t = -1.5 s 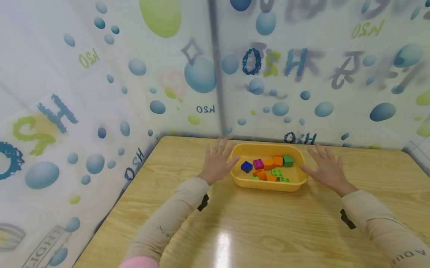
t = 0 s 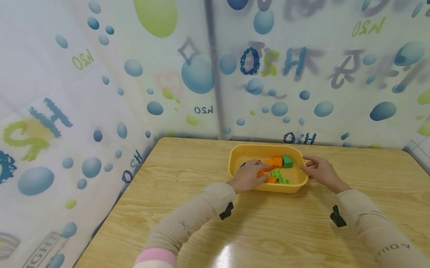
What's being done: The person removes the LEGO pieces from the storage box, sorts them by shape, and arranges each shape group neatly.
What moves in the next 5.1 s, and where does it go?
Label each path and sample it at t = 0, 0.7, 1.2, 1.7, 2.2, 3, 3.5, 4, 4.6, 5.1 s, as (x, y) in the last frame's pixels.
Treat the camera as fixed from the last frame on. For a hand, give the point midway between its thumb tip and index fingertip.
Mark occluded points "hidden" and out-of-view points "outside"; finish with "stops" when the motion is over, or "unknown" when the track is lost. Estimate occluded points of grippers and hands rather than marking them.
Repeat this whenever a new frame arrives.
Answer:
orange curved LEGO brick: (271, 179) (271, 179) (271, 179) (273, 179) (272, 179) (272, 177) (271, 176) (271, 176) (269, 172) (266, 167)
left hand: (266, 171) (268, 174) (267, 178) (271, 179) (271, 179) (270, 178) (269, 177) (270, 176) (268, 171) (266, 169)

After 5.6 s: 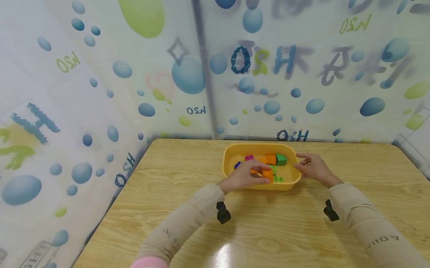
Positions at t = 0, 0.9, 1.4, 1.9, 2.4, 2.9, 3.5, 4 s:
orange curved LEGO brick: (267, 175) (285, 206) (286, 210) (286, 209) (285, 209) (289, 208) (293, 205) (294, 205)
left hand: (267, 176) (283, 204) (284, 207) (284, 205) (284, 207) (290, 208) (292, 206) (293, 205)

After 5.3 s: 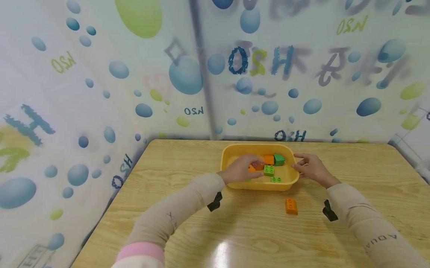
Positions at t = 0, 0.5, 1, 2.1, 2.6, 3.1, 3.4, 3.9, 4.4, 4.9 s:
left hand: (260, 170) (260, 162) (260, 160) (259, 166) (257, 166) (257, 167) (257, 170) stops

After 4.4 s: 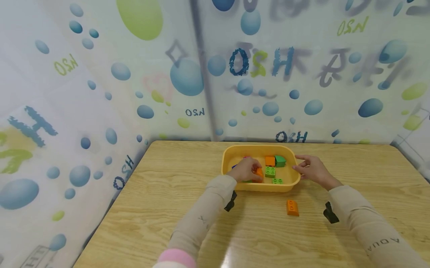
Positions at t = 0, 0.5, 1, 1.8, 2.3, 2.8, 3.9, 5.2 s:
orange curved LEGO brick: (259, 173) (259, 172) (262, 189) (268, 206) stops
left hand: (259, 174) (259, 172) (261, 190) (267, 208) (268, 207) (269, 207) (258, 188) (248, 171)

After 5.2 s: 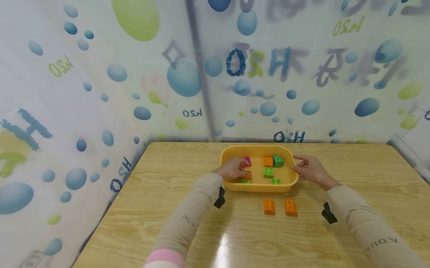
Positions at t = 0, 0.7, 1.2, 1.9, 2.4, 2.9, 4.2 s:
orange curved LEGO brick: (248, 175) (248, 171) (247, 171) (246, 173) (245, 173) (245, 171) (247, 187)
left hand: (246, 171) (248, 173) (249, 175) (244, 173) (244, 175) (244, 173) (245, 189)

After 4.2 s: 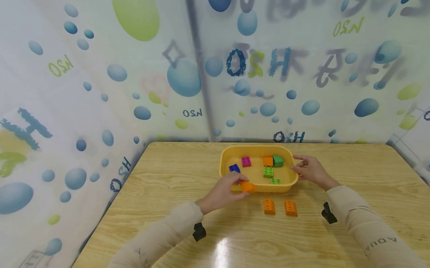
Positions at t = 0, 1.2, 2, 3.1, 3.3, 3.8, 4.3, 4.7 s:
orange curved LEGO brick: (247, 187) (248, 208) (246, 207) (248, 204) stops
left hand: (245, 189) (243, 209) (246, 208) (245, 204) (245, 204) (242, 203) (254, 187) (263, 167)

